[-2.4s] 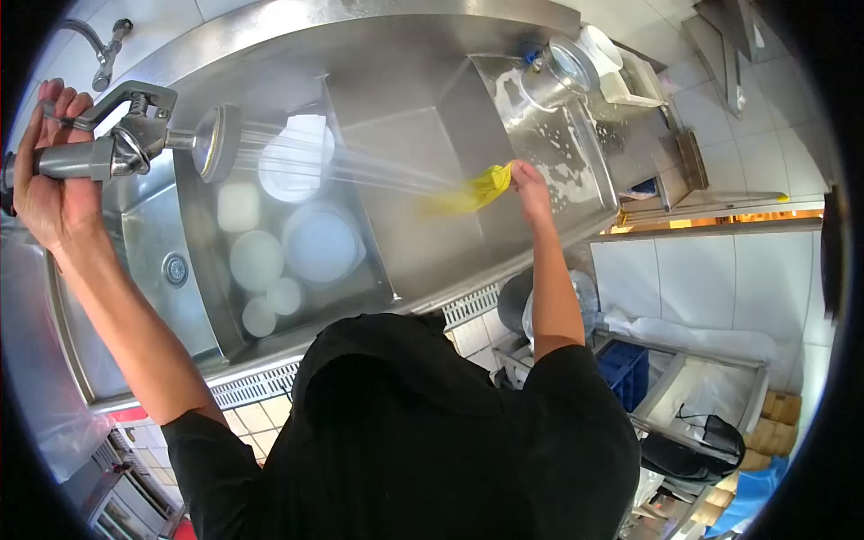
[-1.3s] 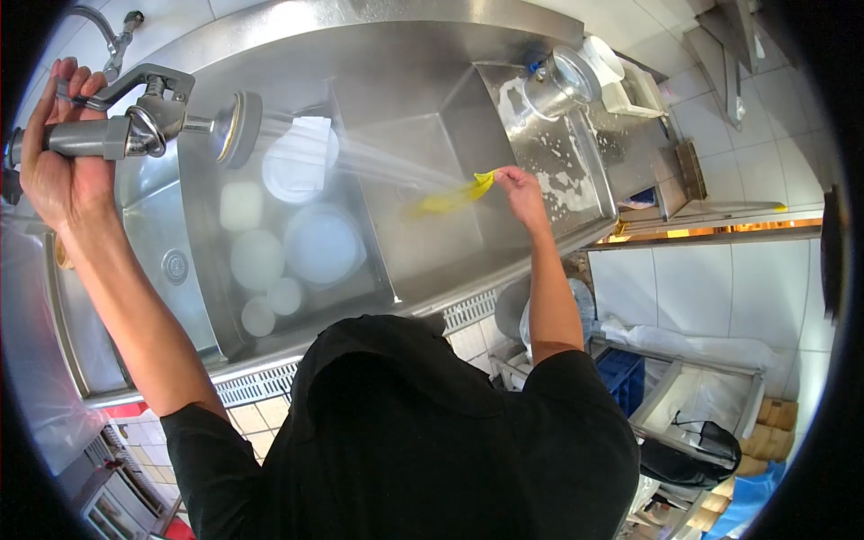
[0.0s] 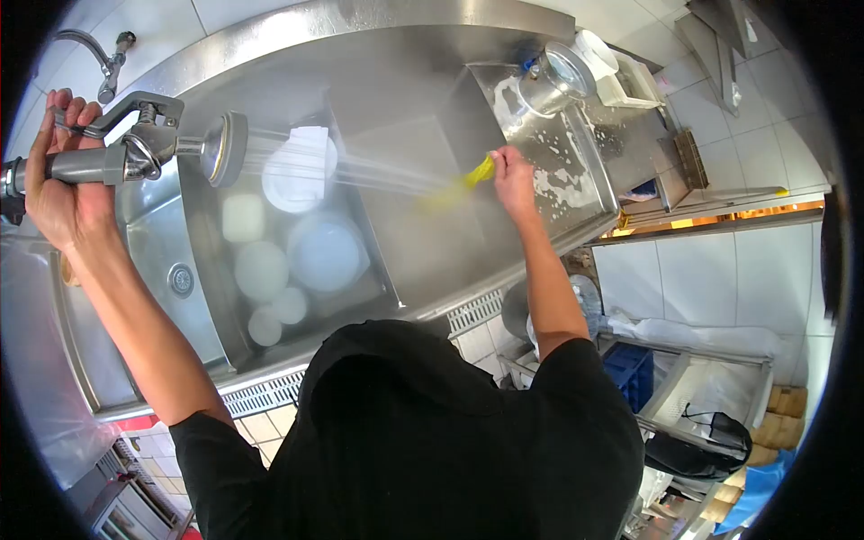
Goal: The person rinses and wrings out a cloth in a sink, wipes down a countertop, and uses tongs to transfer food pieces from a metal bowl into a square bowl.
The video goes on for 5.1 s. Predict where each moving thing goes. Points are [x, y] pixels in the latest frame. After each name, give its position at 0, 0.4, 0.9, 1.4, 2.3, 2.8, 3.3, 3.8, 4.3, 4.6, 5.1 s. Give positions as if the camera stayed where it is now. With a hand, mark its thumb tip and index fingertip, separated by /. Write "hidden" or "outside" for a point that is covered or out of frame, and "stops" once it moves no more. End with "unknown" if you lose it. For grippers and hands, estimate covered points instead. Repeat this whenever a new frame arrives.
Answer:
metal pre-rinse spray nozzle: [146, 148] [149, 145] [153, 142] [148, 138] [152, 136] [153, 134] [155, 139] [152, 140] [152, 136] stops
yellow cloth: [462, 184] [491, 181] [483, 192] [472, 182] [482, 192] [486, 180] [486, 183] [481, 176] [483, 184] stops
left hand: [50, 128]/[61, 95] [52, 126]/[62, 95] [52, 121]/[63, 91] [45, 116]/[55, 87] [49, 115]/[58, 84] [52, 113]/[63, 82] [51, 122]/[63, 87] [52, 116]/[62, 86] stops
right hand: [495, 153]/[500, 158] [505, 146]/[510, 150] [507, 148]/[513, 153] [502, 143]/[505, 148] [516, 147]/[518, 153] stops

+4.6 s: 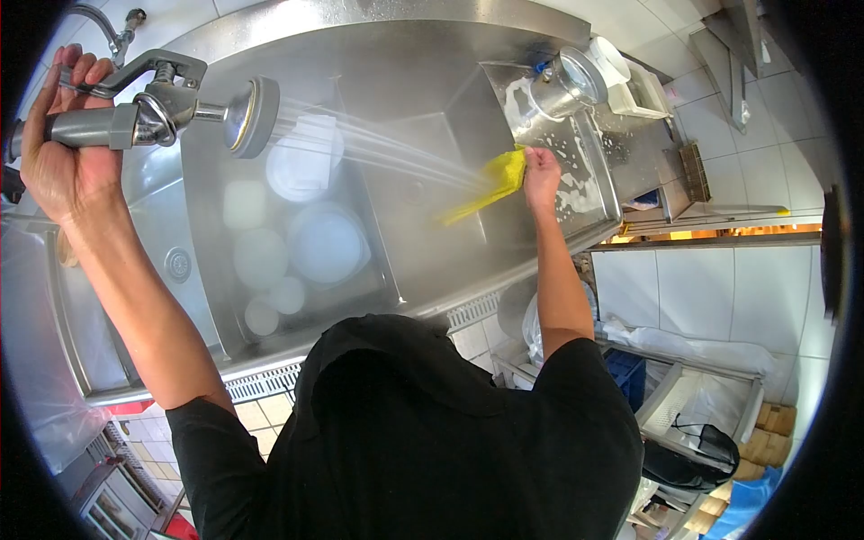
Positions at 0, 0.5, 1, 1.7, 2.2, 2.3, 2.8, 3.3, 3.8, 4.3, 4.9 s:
metal pre-rinse spray nozzle: [159, 113] [160, 109] [160, 101] [161, 115] [160, 114] [160, 115] [160, 116] [160, 107] [161, 103] stops

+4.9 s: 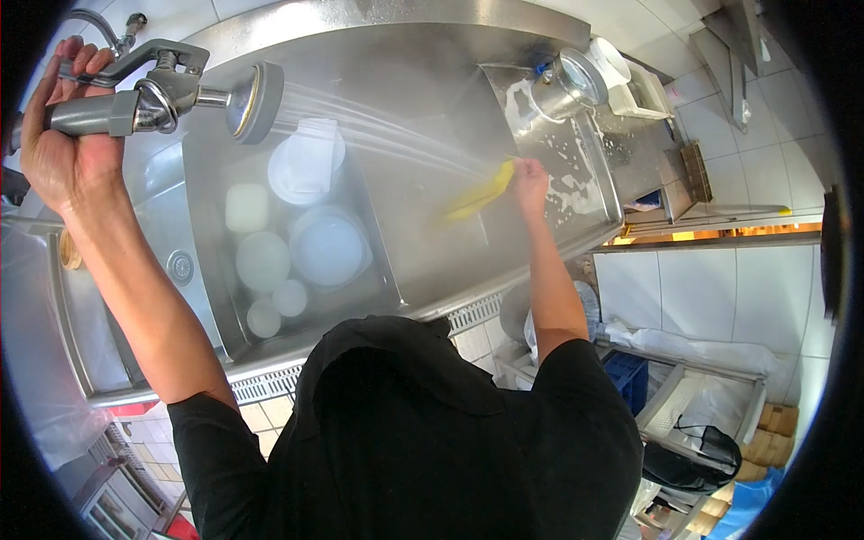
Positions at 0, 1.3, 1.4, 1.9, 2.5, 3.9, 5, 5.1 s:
metal pre-rinse spray nozzle: [163, 100] [161, 118] [148, 136] [74, 241] [63, 287] stops
yellow cloth: [482, 194] [483, 178] [486, 178] [504, 179] [511, 182] [455, 121] [489, 99] [499, 83]
left hand: [54, 83]/[68, 49] [63, 87]/[73, 67] [62, 106]/[73, 80] [60, 216]/[53, 212] [231, 60]/[212, 51] [442, 42]/[435, 57] [386, 17]/outside [427, 99]/[425, 69]
right hand: [518, 160]/[515, 164] [516, 149]/[517, 152] [521, 148]/[522, 152] [546, 152]/[549, 155] [543, 167]/[544, 171] [475, 93]/[476, 101] [511, 66]/[507, 72] [529, 61]/[523, 65]

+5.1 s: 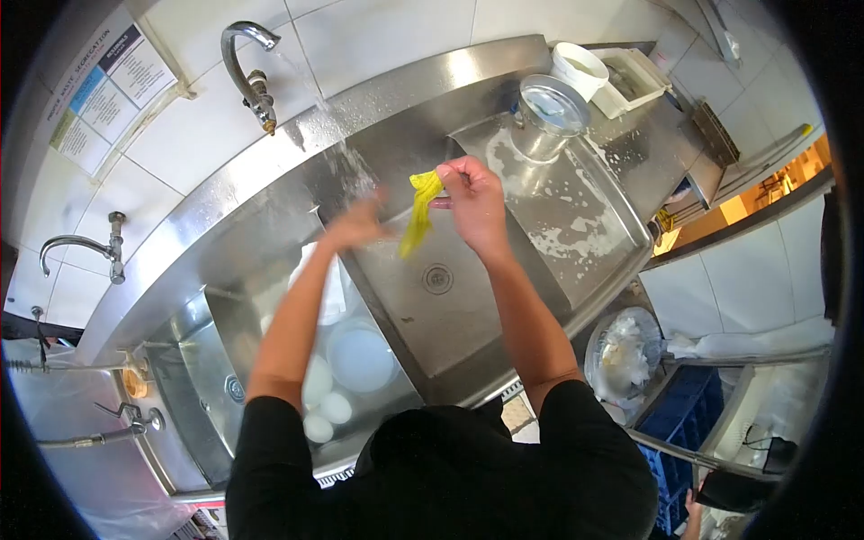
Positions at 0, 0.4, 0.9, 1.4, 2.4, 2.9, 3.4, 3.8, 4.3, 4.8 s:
yellow cloth: [420, 211] [457, 241] [432, 274] [463, 283] [480, 316] [458, 352] [448, 385] [514, 483] outside outside
left hand: [385, 221]/[375, 187] [417, 228]/[419, 209] [429, 295]/[434, 263] [468, 308]/[459, 289] [470, 327]/[483, 295] [448, 354]/[453, 345] [439, 396]/[448, 369] [515, 475]/[520, 464] outside outside
right hand: [445, 167]/[442, 173] [517, 242]/[526, 231] [441, 271]/[439, 252] [457, 306]/[452, 290] [477, 325]/[474, 310] [454, 358]/[459, 347] [450, 403]/[457, 381] [532, 498]/[511, 491] outside outside

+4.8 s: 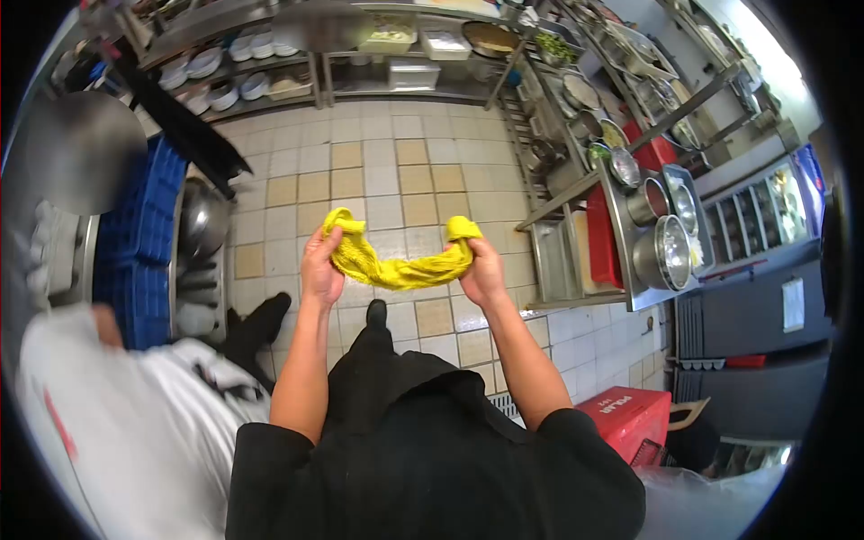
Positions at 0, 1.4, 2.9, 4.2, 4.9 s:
yellow cloth: [400, 267] outside outside outside [315, 0]
left hand: [338, 229]/[347, 217] [362, 3]/[366, 0] outside [361, 83]/[355, 92] [308, 81]/[309, 90]
right hand: [471, 238]/[457, 226] outside outside outside [311, 9]/[304, 6]

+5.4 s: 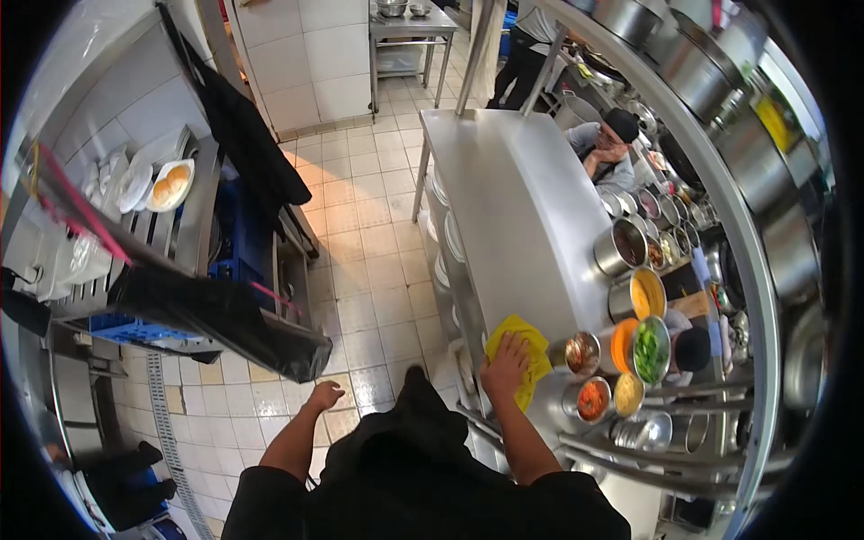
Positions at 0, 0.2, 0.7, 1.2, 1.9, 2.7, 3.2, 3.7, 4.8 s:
yellow cloth: [518, 358] [504, 294] [457, 152] [443, 113] [470, 132] hidden hidden hidden [450, 130]
small metal bowl with food scraps: [420, 11] [420, 11] [420, 11] [420, 11] [420, 11] [420, 11] [419, 9] [428, 15] [377, 121]
left hand: [345, 393]/[338, 389] [335, 391]/[330, 387] [331, 278]/[327, 285] [339, 152]/[337, 155] [333, 105]/[329, 110] [368, 47]/[366, 52] [360, 64]/[359, 70] [369, 53]/[363, 62] [403, 99]/[410, 106]
right hand: [487, 357]/[511, 334] [472, 292]/[497, 269] [434, 157]/[447, 136] [428, 117]/[437, 106] [461, 122]/[475, 121] [433, 66]/[437, 73] [426, 10]/[423, 17] [429, 18]/[429, 21] [354, 121]/[354, 122]

